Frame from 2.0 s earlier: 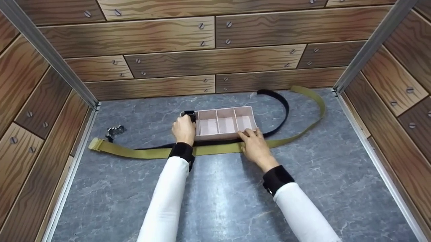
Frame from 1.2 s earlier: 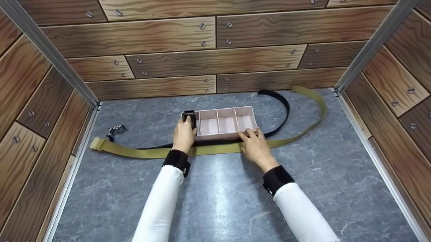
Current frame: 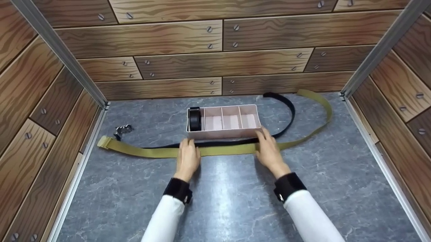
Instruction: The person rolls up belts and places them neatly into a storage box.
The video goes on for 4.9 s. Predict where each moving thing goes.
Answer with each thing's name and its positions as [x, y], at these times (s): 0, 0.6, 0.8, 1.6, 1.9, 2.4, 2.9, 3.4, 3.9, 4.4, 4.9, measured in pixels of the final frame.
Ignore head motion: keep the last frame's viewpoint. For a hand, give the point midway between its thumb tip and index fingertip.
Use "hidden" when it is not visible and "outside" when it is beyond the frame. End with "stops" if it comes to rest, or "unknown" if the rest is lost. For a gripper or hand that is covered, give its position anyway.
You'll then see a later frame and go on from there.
olive green canvas belt: [230, 150] [238, 163] [239, 165] [242, 186] [243, 183] [243, 184] [246, 198] [235, 187] [223, 209] [220, 207] [216, 192]
left hand: [203, 147] [211, 168] [208, 171] [199, 177] [185, 176] [180, 176] [193, 171] [198, 162] [207, 169] [211, 166] [227, 192]
right hand: [260, 145] [265, 166] [273, 169] [287, 189] [307, 178] [328, 161] [316, 166] [317, 164] [293, 171] [293, 164] [298, 162]

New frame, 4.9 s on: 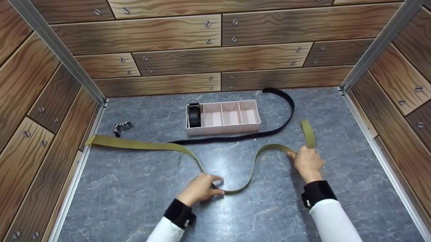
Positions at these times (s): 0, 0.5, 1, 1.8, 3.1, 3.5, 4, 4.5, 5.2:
olive green canvas belt: [216, 188] [191, 181] [189, 176] [192, 180] [197, 184] [195, 184] [189, 183] [177, 193] [142, 193]
left hand: [227, 187] [199, 181] [195, 169] [144, 158] [193, 148] [213, 158] [204, 153] [184, 153] [220, 188]
right hand: [297, 156] [304, 161] [311, 156] [324, 157] [312, 154] [299, 150] [295, 151] [300, 154] [278, 144]

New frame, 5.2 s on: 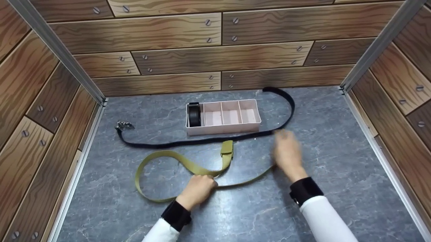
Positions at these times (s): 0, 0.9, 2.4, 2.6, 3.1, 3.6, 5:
olive green canvas belt: [142, 193] [133, 164] [132, 169] stops
left hand: [220, 188] [193, 170] [234, 178] [236, 176] [238, 170] [242, 173] [235, 172]
right hand: [278, 144] [278, 147] [252, 167] [253, 169] [248, 176] [245, 171] [240, 171]

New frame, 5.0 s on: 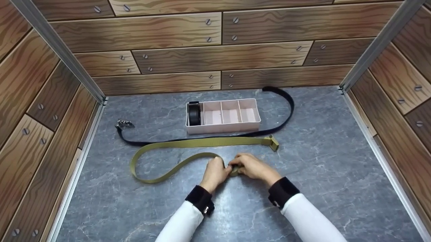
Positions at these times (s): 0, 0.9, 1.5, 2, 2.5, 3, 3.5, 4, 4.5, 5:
olive green canvas belt: [133, 166] [235, 141] [281, 136] [307, 135] [309, 139] [310, 139] [313, 142] [313, 142] [312, 142] [309, 144]
left hand: [234, 170] [221, 178] [206, 175] [198, 168] [206, 167] [218, 168] [220, 167] [221, 168] stops
right hand: [240, 169] [259, 159] [293, 154] [308, 153] unknown

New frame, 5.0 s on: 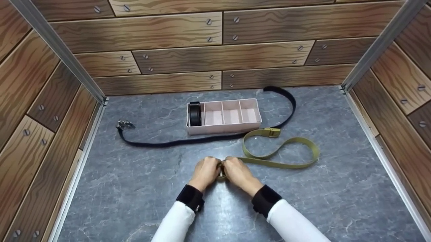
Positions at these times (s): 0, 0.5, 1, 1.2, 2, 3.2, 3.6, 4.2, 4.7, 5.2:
olive green canvas belt: [311, 145] [310, 149] [307, 154] [305, 156] [298, 162] [286, 166] [259, 184] [259, 189] [259, 171] [263, 169]
left hand: [225, 170] [223, 170] [223, 169] [223, 170] [226, 170] [222, 168] [208, 166] [196, 165] [203, 167] [217, 167]
right hand: [232, 170] [234, 171] [234, 172] [233, 170] [231, 170] [233, 169] [255, 167] [297, 159] [290, 145] [228, 166]

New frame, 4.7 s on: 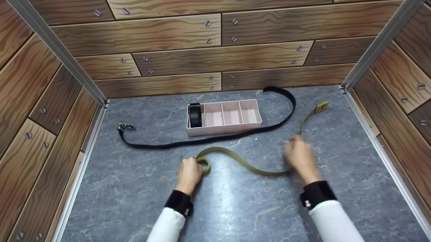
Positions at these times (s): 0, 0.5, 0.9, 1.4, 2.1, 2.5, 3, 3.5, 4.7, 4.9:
olive green canvas belt: [259, 171] [263, 170] [268, 171] [269, 172] [270, 169] [271, 168] [273, 166] [274, 163] [267, 149] [265, 143]
left hand: [204, 168] [217, 168] [220, 171] [219, 171] [219, 166] [222, 166] [225, 167] [225, 168] stops
right hand: [291, 145] [228, 167] [227, 169] [228, 171] [228, 168] [231, 162] [236, 167] [236, 170] stops

